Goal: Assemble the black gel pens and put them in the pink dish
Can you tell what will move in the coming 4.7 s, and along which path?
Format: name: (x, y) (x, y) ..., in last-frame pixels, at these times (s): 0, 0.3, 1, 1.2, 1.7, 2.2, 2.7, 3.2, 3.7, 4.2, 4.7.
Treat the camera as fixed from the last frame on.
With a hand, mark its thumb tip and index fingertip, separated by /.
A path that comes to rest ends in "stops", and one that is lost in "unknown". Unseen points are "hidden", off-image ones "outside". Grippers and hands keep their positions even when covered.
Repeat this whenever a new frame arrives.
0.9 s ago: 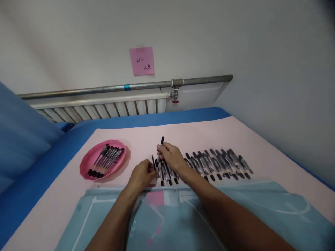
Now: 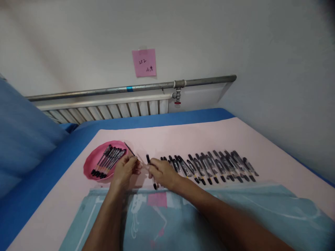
clear gel pen barrel with black grip: (152, 172) (150, 179) (150, 181) (150, 182) (151, 182) (151, 178) (163, 158) (157, 169) (151, 179) stops
thin black ink refill: (134, 155) (130, 156) (130, 154) (131, 154) (132, 155) (139, 156) (162, 152) (155, 164) hidden hidden hidden
left hand: (137, 156)/(137, 161) (131, 153)/(129, 156) (135, 155)/(133, 157) (135, 155)/(133, 157) (136, 155)/(134, 158) (141, 159)/(141, 161) (156, 175)/(157, 172) (145, 161)/(146, 160) (139, 157)/(139, 155) (143, 158)/(143, 157) (146, 158)/(144, 160)
right hand: (148, 166)/(151, 173) (144, 173)/(146, 179) (144, 176)/(141, 175) (144, 177)/(142, 178) (144, 177)/(142, 177) (145, 173)/(148, 178) (158, 150)/(161, 157) (151, 163)/(156, 169) (146, 173)/(148, 177) stops

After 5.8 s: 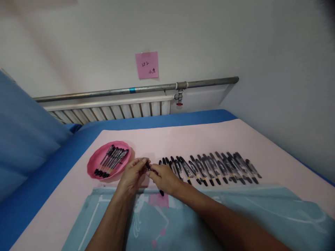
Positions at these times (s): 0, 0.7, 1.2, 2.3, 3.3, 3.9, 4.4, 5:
clear gel pen barrel with black grip: (154, 178) (154, 179) (155, 179) (167, 159) (156, 178) (155, 176) (157, 172) (98, 152)
clear pen cap with black clip: (161, 164) (161, 164) (161, 164) (160, 165) (139, 156) (141, 158) (150, 158) (88, 145)
small silver pen tip cone: hidden hidden hidden (163, 140) (146, 161) hidden hidden hidden
left hand: (149, 159)/(148, 160) (147, 157)/(147, 162) (148, 158)/(146, 164) (162, 166)/(160, 165) (139, 155)/(139, 155) (141, 155)/(141, 157) (154, 163)/(152, 164) (97, 149)/(95, 147)
right hand: (148, 172)/(151, 177) (148, 172)/(151, 177) (149, 173)/(152, 177) (162, 152)/(165, 159) (149, 173)/(153, 178) (148, 175)/(152, 171) (151, 169)/(155, 165) (153, 163)/(153, 163)

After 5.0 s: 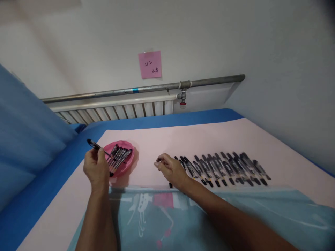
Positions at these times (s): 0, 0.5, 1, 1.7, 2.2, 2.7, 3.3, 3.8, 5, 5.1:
clear gel pen barrel with black grip: (102, 151) (116, 157) (123, 159) (122, 163) stops
clear gel pen barrel with black grip: (169, 174) (169, 174) (169, 174) (169, 174) (163, 169) (178, 153) (184, 156) (191, 164) (176, 185) (176, 186)
thin black ink refill: hidden hidden (171, 174) (171, 174) (171, 174) (171, 174) (167, 173) (161, 167) (156, 153) (156, 153)
left hand: (102, 148)/(100, 147) (117, 155)/(115, 156) (132, 152)/(131, 150) (167, 168)/(163, 167) (163, 167)/(161, 169) (166, 160)/(166, 161) (164, 161)/(161, 164) (162, 166)/(160, 170) (154, 152)/(154, 147) (154, 152)/(154, 147)
right hand: (157, 163)/(157, 163) (158, 162)/(158, 164) (175, 144)/(174, 145) (177, 144)/(176, 146) (175, 147)/(173, 148) (177, 147)/(179, 154) (183, 150)/(186, 158) (182, 160)/(186, 167) (169, 180)/(174, 183) (169, 180)/(174, 183)

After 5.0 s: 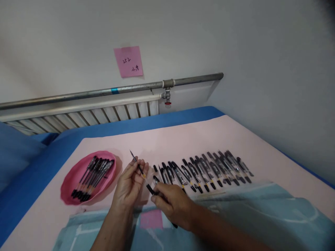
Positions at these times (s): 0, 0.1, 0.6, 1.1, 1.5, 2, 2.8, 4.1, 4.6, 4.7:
clear gel pen barrel with black grip: (162, 206) (162, 206) (162, 206) (166, 197) (167, 197) (167, 197) (167, 197) (165, 200) (166, 195) (164, 195)
thin black ink refill: (139, 165) (138, 165) (138, 166) (146, 160) (145, 160) (148, 160) (147, 160) hidden hidden hidden
left hand: (137, 164)/(136, 159) (137, 163)/(136, 159) (137, 163)/(136, 160) (156, 169)/(155, 170) (156, 170)/(156, 171) (156, 170)/(157, 171) (156, 171)/(157, 172) (152, 169)/(155, 175) (156, 170)/(158, 173) (154, 168)/(156, 172)
right hand: (155, 197)/(160, 201) (155, 197)/(160, 201) (156, 196)/(160, 201) (160, 186)/(158, 188) (159, 186)/(157, 186) (159, 187)/(156, 185) (159, 185)/(161, 188) (158, 192)/(157, 190) (159, 186)/(158, 185) (159, 184)/(158, 186)

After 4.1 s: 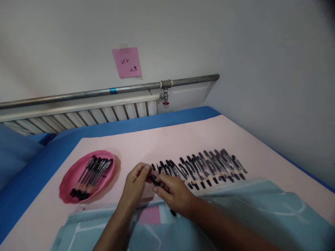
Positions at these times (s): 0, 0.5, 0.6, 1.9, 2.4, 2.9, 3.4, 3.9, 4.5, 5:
clear gel pen barrel with black grip: (163, 195) (163, 191) (162, 191) (147, 186) (146, 186) (143, 184) (143, 184) (144, 186) (132, 189) (142, 187)
small silver pen tip cone: hidden hidden hidden hidden hidden (159, 198) (159, 198) (157, 197) (156, 196) (157, 177)
left hand: (150, 166)/(153, 172) (154, 167)/(156, 171) (151, 166)/(154, 169) (141, 162)/(142, 166) (141, 162)/(141, 166) (137, 160)/(138, 164) (137, 160)/(138, 164) (138, 161)/(138, 164) (140, 162)/(141, 164) (157, 178)/(157, 183)
right hand: (156, 188)/(155, 187) (157, 182)/(156, 183) (157, 181)/(156, 183) (160, 189)/(160, 191) (162, 188)/(161, 190) (161, 186)/(162, 188) (162, 195)/(163, 199) (162, 199)/(157, 200) (159, 199)/(158, 200) (161, 179)/(158, 178)

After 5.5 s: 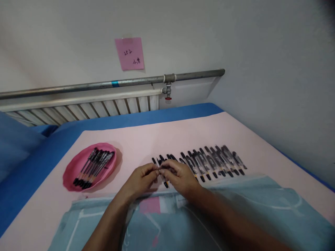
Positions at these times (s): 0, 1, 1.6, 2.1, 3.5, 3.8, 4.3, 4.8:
small silver pen tip cone: (159, 169) (160, 169) (160, 170) (161, 173) (160, 174) stops
left hand: (161, 171)/(159, 177) (161, 172)/(158, 178) (161, 172)/(161, 175) (160, 180)/(156, 178) (159, 179)/(155, 181) (160, 181)/(159, 179) stops
right hand: (163, 169)/(160, 170) (163, 170)/(160, 169) (162, 172)/(160, 170) (162, 175)/(158, 173) (162, 176)/(160, 177) (161, 174)/(167, 181) (161, 175)/(164, 179) (161, 177)/(164, 182)

